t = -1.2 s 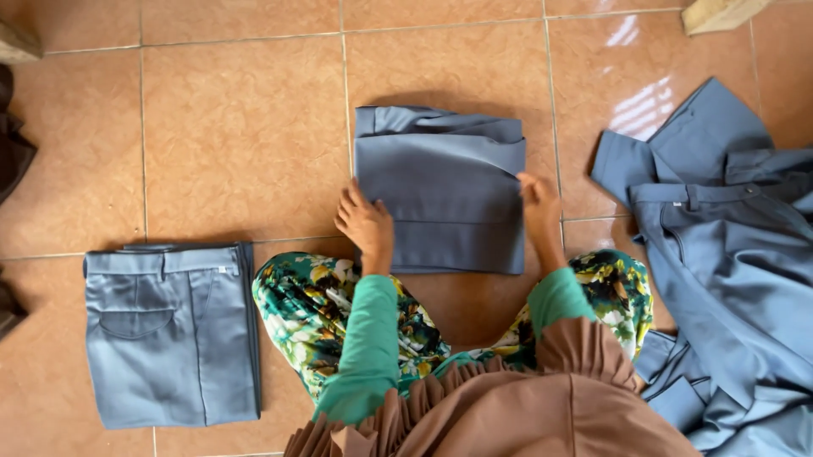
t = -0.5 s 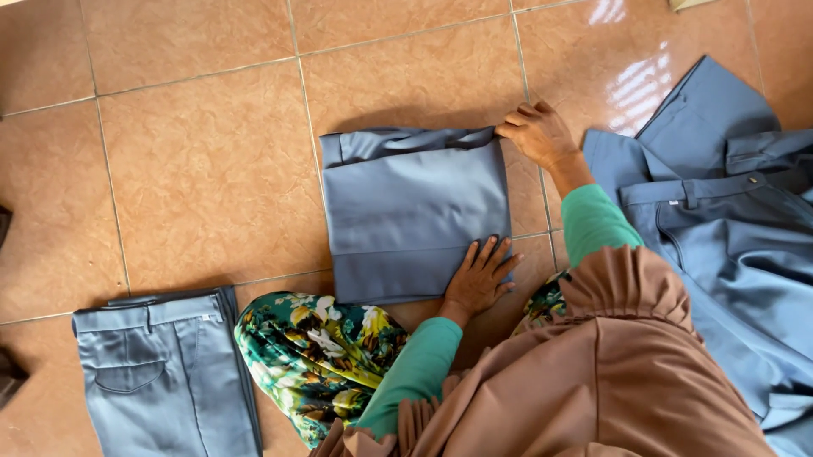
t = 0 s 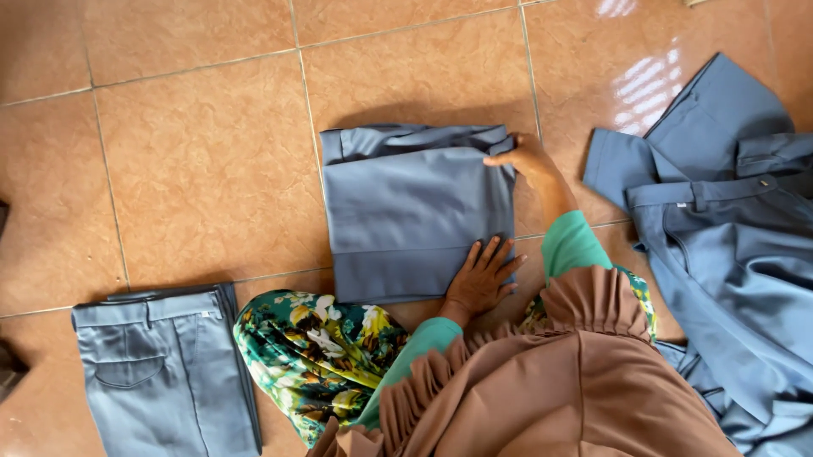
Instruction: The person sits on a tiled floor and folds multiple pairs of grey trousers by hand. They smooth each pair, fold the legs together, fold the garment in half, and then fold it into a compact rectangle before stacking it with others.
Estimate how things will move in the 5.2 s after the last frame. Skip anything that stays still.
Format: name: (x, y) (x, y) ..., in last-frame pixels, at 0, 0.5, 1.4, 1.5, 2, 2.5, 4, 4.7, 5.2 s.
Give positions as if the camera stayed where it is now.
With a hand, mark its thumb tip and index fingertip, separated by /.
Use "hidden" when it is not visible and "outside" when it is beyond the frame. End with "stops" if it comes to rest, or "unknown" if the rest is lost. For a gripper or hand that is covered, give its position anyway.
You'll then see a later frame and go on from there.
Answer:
folded grey trousers: (418, 213) (429, 210) (423, 208) (424, 207) (429, 211) (429, 209) (434, 216) (399, 223) (425, 190)
left hand: (519, 285)/(524, 254) (415, 181)/(398, 170) (408, 173)/(401, 146) (383, 171)/(375, 145) (363, 169)/(359, 166) (357, 169)/(358, 164) (391, 256)/(365, 255) (398, 206)/(370, 177) (354, 250)/(341, 243)
right hand: (483, 160)/(496, 147) (490, 117)/(496, 110) (433, 192)/(428, 165) (468, 176)/(473, 147) (482, 150)/(485, 134) (507, 137)/(504, 134) (461, 301)/(472, 240) (459, 272)/(471, 245) (497, 234)/(515, 211)

